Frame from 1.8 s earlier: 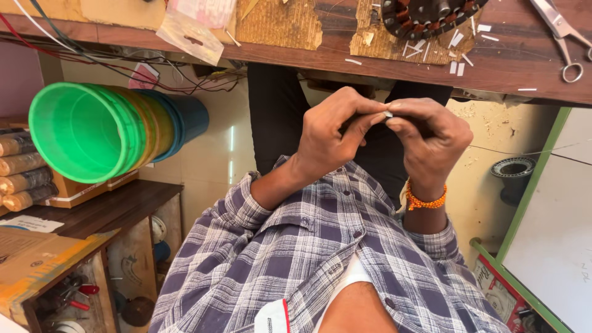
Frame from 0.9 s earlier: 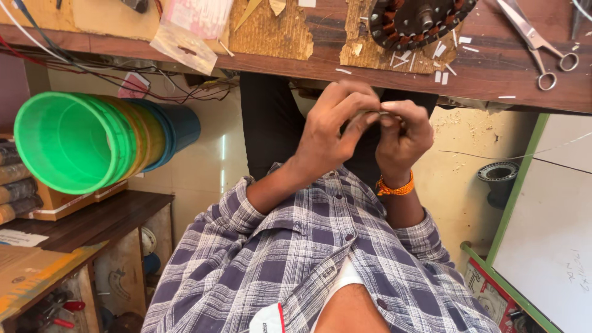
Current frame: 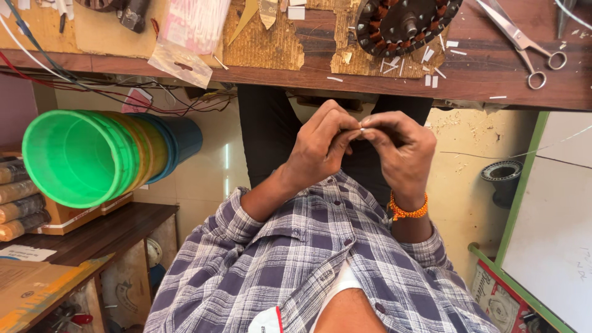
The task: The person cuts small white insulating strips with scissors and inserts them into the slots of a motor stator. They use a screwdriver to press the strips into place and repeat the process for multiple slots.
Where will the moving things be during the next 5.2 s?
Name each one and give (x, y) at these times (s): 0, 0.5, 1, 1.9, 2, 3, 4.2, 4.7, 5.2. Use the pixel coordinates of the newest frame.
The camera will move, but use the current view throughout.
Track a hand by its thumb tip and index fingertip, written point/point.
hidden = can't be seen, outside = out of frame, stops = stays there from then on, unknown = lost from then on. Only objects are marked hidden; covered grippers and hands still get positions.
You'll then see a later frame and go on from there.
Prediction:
copper-wound motor stator with shaft: (407, 22) (407, 22) (407, 22) (412, 23) (412, 23) (416, 43) (458, 42) (461, 36) (464, 38)
small white insulating strip: (362, 130) (362, 124) (369, 148) (459, 111) (460, 107) hidden (473, 46) (471, 45) hidden
left hand: (361, 128)/(357, 123) (359, 124)/(359, 114) (367, 157)/(370, 139) unknown
right hand: (364, 127)/(370, 120) (362, 124)/(373, 119) (377, 145)/(381, 140) (460, 114)/(464, 109) (462, 109)/(467, 106) (434, 50)/(439, 44) (481, 44)/(489, 46) (479, 42)/(486, 44) (476, 49)/(471, 48)

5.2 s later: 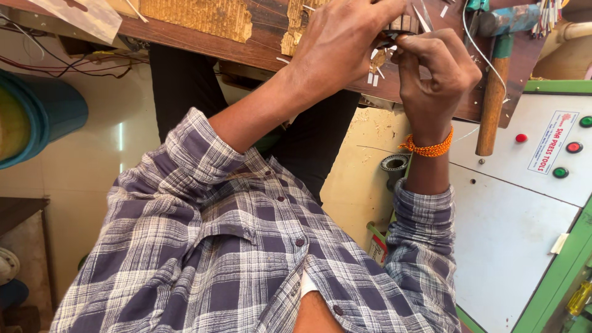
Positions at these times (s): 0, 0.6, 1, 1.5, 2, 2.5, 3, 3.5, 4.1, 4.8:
copper-wound motor stator with shaft: (398, 28) (393, 25) (390, 22) (364, 44) (346, 62) (352, 74) (343, 73) (344, 69) (352, 88) (350, 29)
small white insulating strip: hidden hidden hidden (371, 53) (343, 74) hidden hidden hidden hidden hidden
left hand: (385, 34)/(395, 12) (380, 19)/outside (378, 22)/outside (359, 76)/(361, 24) (339, 82)/(342, 44) (341, 87)/(342, 57) (337, 93)/(341, 55) (330, 85)/(334, 53) (343, 111)/(349, 75) (350, 43)/(343, 20)
right hand: (405, 41)/(403, 39) (399, 39)/(398, 33) (393, 30)/(391, 25) (370, 57)/(392, 24) (341, 76)/(361, 51) (353, 80)/(362, 67) (348, 80)/(367, 45) (346, 77)/(366, 45) (350, 100)/(365, 80) (355, 40)/(363, 12)

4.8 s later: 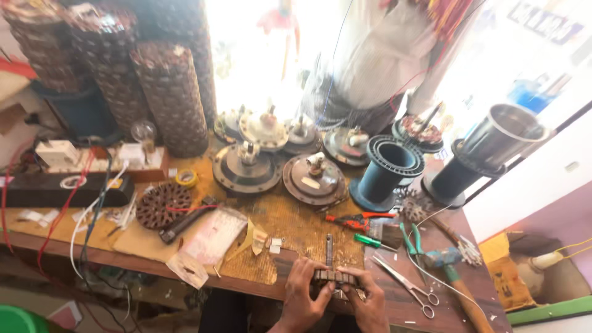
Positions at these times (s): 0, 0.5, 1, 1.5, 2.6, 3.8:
copper-wound motor stator with shaft: (333, 277) (339, 288) (337, 285) (336, 292) (332, 290) (335, 299)
left hand: (331, 282)/(323, 270) (332, 296)/(334, 279) (331, 296)/(335, 274) (332, 303)/(335, 279) (331, 303)/(334, 280) (332, 313)/(341, 272)
right hand: (341, 285)/(342, 268) (342, 297)/(344, 279) (340, 292)/(343, 274) (338, 300)/(342, 279) (336, 300)/(339, 281) (345, 309)/(347, 290)

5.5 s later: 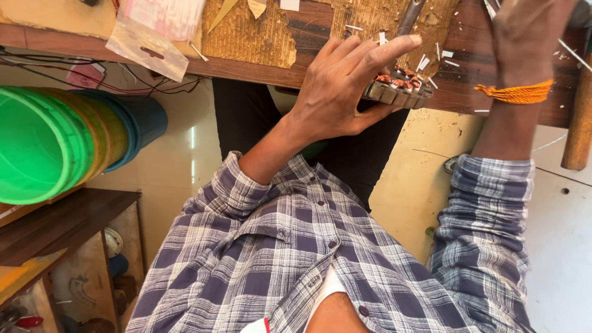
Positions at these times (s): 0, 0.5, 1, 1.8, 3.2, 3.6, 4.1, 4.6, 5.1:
copper-wound motor stator with shaft: (398, 88) (401, 90) (401, 84) (400, 90) (413, 60) (414, 61) (406, 60) (416, 59) (416, 58)
green-handled screwdriver: hidden (551, 17) (491, 128) (472, 118) (525, 93) (512, 85) (473, 90) (498, 100) (490, 67)
left hand: (395, 102)/(407, 43) (391, 105)/(393, 78) (390, 102)/(394, 72) (392, 114)/(397, 78) (395, 70)/(419, 39) (394, 72)/(420, 40) (390, 69)/(413, 42) (401, 66)/(413, 42) (401, 65)/(415, 41)

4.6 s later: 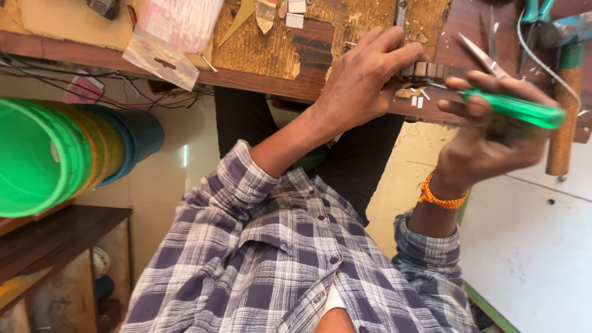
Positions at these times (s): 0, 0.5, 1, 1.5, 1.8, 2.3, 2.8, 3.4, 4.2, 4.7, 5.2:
copper-wound motor stator with shaft: (418, 72) (421, 74) (416, 77) (413, 83) (416, 100) (418, 82) (395, 78) (387, 51) (393, 38) stops
steel scissors: (490, 65) (490, 65) (490, 65) (490, 65) (490, 65) (490, 65) (490, 65) (498, 70) (506, 76) (493, 85) (476, 99)
green-handled screwdriver: (504, 105) (494, 75) (531, 42) (367, 13) (367, 13) (367, 13) (367, 13) (367, 13) hidden hidden hidden
small white insulating strip: (294, 20) (294, 20) (294, 20) (294, 20) (294, 20) (294, 20) (294, 20) (299, 21) (305, 107) (252, 103) (307, 118)
left hand: (404, 79)/(417, 56) (404, 78)/(418, 55) (396, 81)/(411, 60) (390, 91)/(416, 71) (392, 102)/(423, 82) (391, 90)/(425, 59) (379, 88)/(383, 64) (303, 24)/(297, 10) (304, 107)/(304, 104) (249, 111)/(251, 106) (305, 121)/(308, 108)
right hand: (480, 88)/(509, 77) (467, 75)/(488, 61) (510, 35)/(511, 29) (432, 96)/(430, 65) (405, 115)/(408, 79) (403, 96)/(406, 72) (393, 92)/(399, 67) (403, 45)/(408, 30) (518, 111)/(534, 96) (472, 115)/(499, 96) (456, 129)/(475, 101)

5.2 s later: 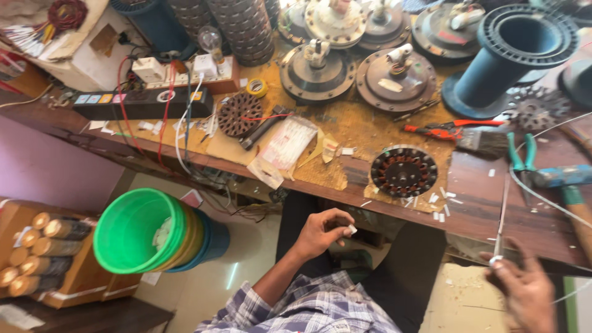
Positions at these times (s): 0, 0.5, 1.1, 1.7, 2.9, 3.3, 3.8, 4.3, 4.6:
steel scissors: (500, 231) (450, 261) (452, 283) (467, 274) (408, 246) (437, 256) (413, 266) (405, 264) (405, 264)
small white insulating strip: (352, 229) (393, 255) (414, 285) (424, 282) (379, 238) (399, 229) (405, 226) (397, 229) (396, 229)
left hand: (350, 230)/(353, 220) (389, 257)/(392, 252) (415, 290)/(414, 287) (423, 291)/(432, 279) (379, 242)/(380, 239) (394, 227)/(397, 219) (403, 222)/(404, 219) (396, 222)/(395, 222) (395, 223)/(395, 223)
right hand: (492, 259)/(504, 236) (402, 259)/(405, 247) (406, 287)/(417, 283) (429, 290)/(432, 281) (396, 278)/(394, 253) (412, 300)/(411, 266) (402, 321)/(384, 279) (397, 320)/(384, 286) (398, 319)/(387, 288)

